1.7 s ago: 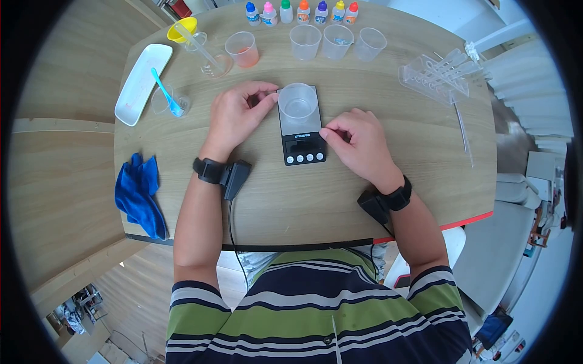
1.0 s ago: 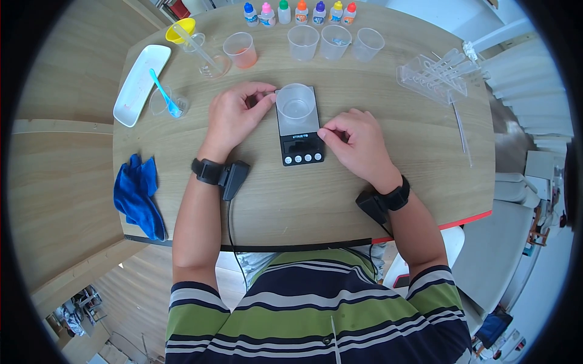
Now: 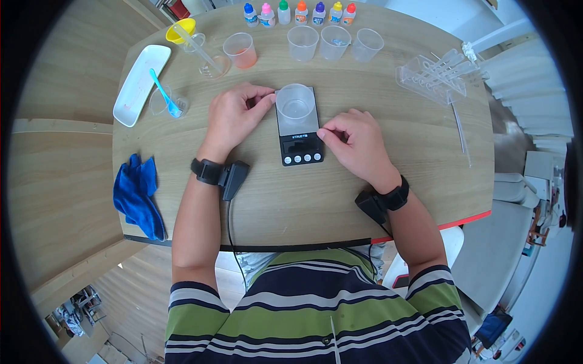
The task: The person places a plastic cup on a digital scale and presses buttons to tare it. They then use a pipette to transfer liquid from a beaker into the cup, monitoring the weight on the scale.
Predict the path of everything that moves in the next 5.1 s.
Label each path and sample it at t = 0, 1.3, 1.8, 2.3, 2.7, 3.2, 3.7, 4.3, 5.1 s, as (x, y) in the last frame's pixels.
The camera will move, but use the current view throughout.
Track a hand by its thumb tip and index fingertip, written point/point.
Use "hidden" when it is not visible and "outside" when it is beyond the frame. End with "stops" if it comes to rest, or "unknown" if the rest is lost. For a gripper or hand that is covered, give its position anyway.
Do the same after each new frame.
clear plastic cup: (295, 104) (295, 104) (290, 101) (271, 37) (272, 45) stops
left hand: (272, 99)/(267, 93) (280, 133)/(279, 77) (292, 117)/(291, 79) (272, 49)/(269, 20) (272, 55)/(270, 26) (282, 58)/(280, 22) (307, 55)/(304, 24) (323, 58)/(326, 15) (332, 48)/(334, 20)

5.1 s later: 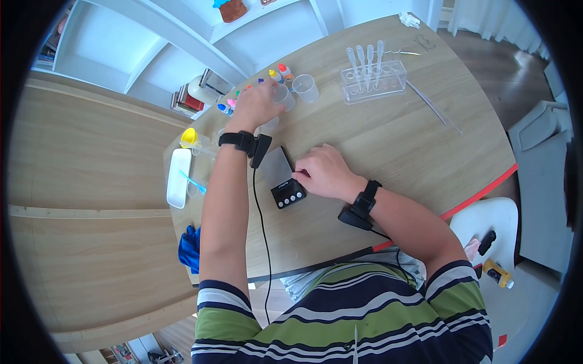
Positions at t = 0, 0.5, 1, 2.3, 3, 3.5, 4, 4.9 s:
small clear glass flask: hidden hidden hidden (192, 158) (200, 165) (201, 183) (202, 183) (197, 171)
clear plastic pipette: (198, 147) (198, 147) (198, 147) (198, 147) (201, 151) (199, 167) (209, 167) (220, 132)
left hand: (283, 108)/(275, 85) (284, 113)/(276, 88) (230, 127)/(213, 106) (215, 147)/(194, 151) (218, 155)/(206, 157) (221, 168)/(208, 166) (223, 170)/(209, 169) (217, 163)/(206, 162)
right hand: (296, 176)/(305, 176) (295, 176)/(303, 176) (295, 176)/(303, 177) (291, 157)/(296, 162) (262, 164)/(271, 166) (200, 159)/(205, 148) (202, 154)/(207, 146) (212, 109)/(220, 105)

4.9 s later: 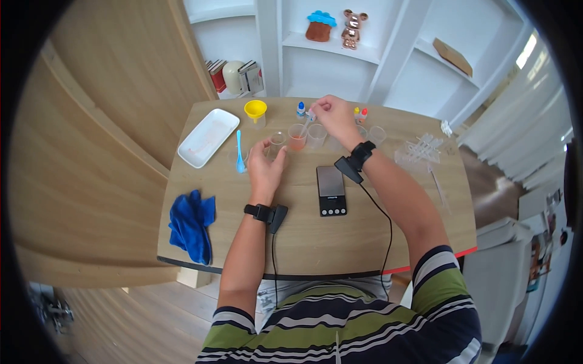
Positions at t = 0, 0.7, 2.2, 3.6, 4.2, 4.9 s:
small clear glass flask: (277, 144) (280, 130) (285, 134) stops
clear plastic pipette: (305, 126) (308, 124) (309, 123) (298, 119) (298, 121) (294, 122)
left hand: (284, 149)/(271, 141) (285, 138)/(275, 128) (289, 141)/(283, 131) stops
right hand: (313, 104)/(316, 106) (312, 110)/(314, 112) (314, 108)/(318, 107) (305, 101)/(307, 101) stops

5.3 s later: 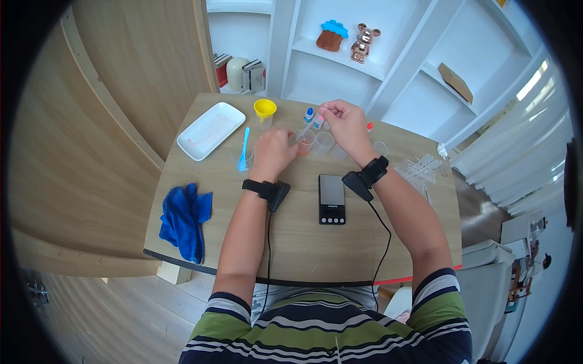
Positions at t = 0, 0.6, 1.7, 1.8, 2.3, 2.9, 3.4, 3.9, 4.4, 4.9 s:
clear plastic pipette: (308, 126) (323, 115) (317, 133) (317, 133) (315, 130) (315, 130) (314, 131) (312, 131) (315, 128) (325, 116)
right hand: (320, 109)/(320, 109) (337, 100)/(336, 101) (327, 117)/(332, 118) (328, 118)/(332, 117) (325, 120)/(325, 120) (325, 117)/(328, 119) (324, 117)/(325, 118) (321, 117)/(324, 119) (327, 113)/(329, 116) (337, 101)/(340, 102)

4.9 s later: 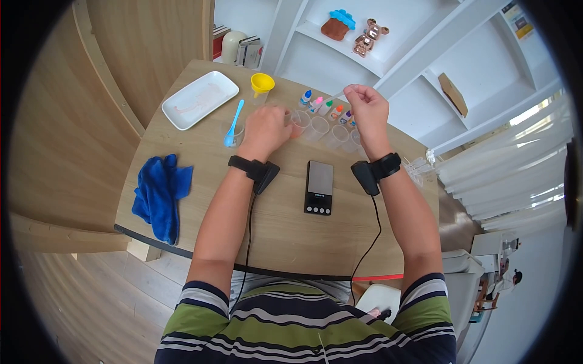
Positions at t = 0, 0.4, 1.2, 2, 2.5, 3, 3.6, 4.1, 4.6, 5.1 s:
clear plastic pipette: (328, 100) (315, 104) (313, 107) (330, 101) (314, 115) (313, 115) (312, 115) (314, 113) (327, 101) (316, 101)
right hand: (345, 88)/(346, 89) (332, 89)/(332, 90) (331, 93)/(330, 93) (347, 91)/(346, 90) (326, 104)/(327, 105) (325, 107)/(324, 106) (324, 105)/(325, 104) (327, 102)/(328, 101) (345, 89)/(345, 89) (333, 88)/(334, 87)

